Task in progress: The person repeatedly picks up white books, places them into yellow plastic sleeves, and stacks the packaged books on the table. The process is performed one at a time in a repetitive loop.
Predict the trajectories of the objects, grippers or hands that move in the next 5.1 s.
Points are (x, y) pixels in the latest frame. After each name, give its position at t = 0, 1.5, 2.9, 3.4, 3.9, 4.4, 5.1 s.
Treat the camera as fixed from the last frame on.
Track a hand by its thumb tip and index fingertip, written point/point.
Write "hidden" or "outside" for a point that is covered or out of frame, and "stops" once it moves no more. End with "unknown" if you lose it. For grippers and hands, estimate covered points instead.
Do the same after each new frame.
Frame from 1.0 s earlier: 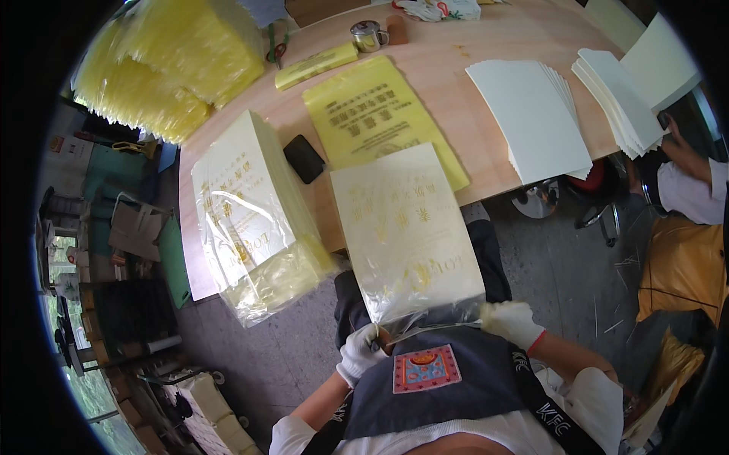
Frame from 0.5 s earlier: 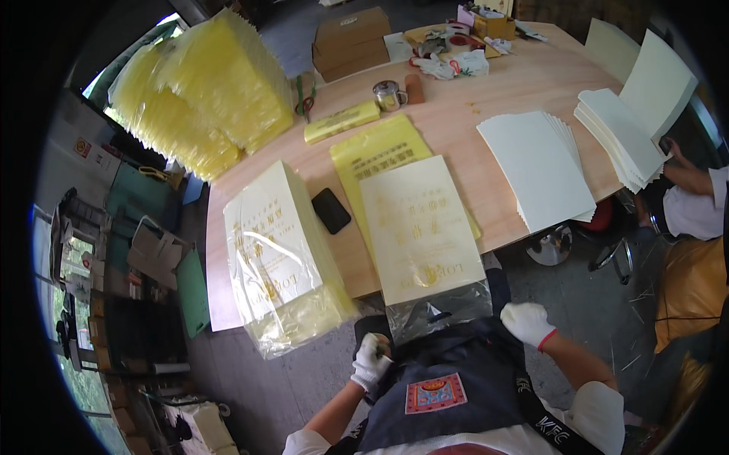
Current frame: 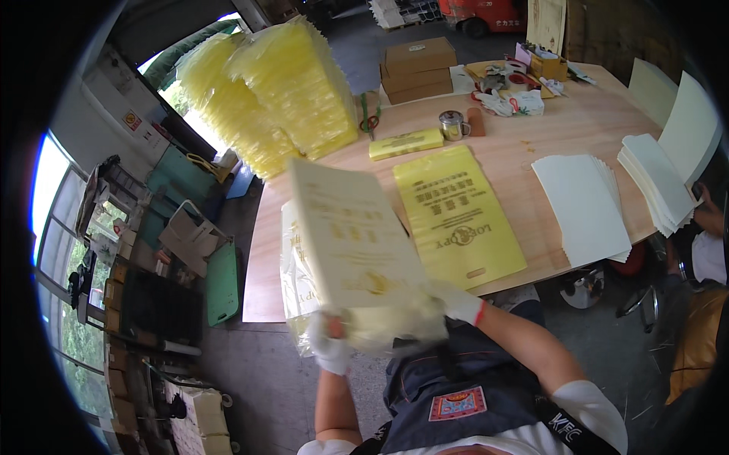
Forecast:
white book packaged in yellow sleeve: (355, 242) (331, 245) stops
yellow printed plastic sleeve: (456, 216) (467, 215) (491, 221) (482, 223) (480, 233) (486, 223) (466, 249)
thin white book: (581, 208) (581, 208) (587, 206) (543, 266) (539, 253) (498, 263) (473, 288)
left hand: (336, 312)/(338, 310) (459, 241)/(458, 240) (527, 264)/(531, 260) (512, 289)/(512, 264) (466, 236)/(466, 215) (490, 330)/(507, 319) (459, 333)/(457, 329)
right hand: (427, 285)/(417, 285) (468, 249)/(466, 256) (575, 263)/(577, 255) (563, 280)/(555, 271) (557, 302)/(562, 296) (510, 276)/(506, 270) (520, 305)/(527, 298)

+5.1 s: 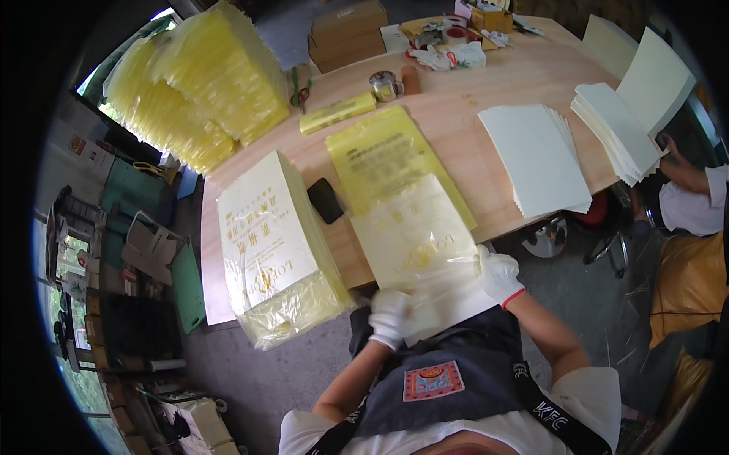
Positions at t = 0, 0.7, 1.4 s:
yellow printed plastic sleeve: (407, 216) (429, 229) (278, 229)
thin white book: (421, 255) (429, 220) (272, 218)
left hand: (414, 303)/(411, 300) (398, 333)/(394, 330) (246, 308)/(255, 308)
right hand: (476, 267)/(483, 259) (492, 303)/(499, 301) (350, 258)/(344, 261)

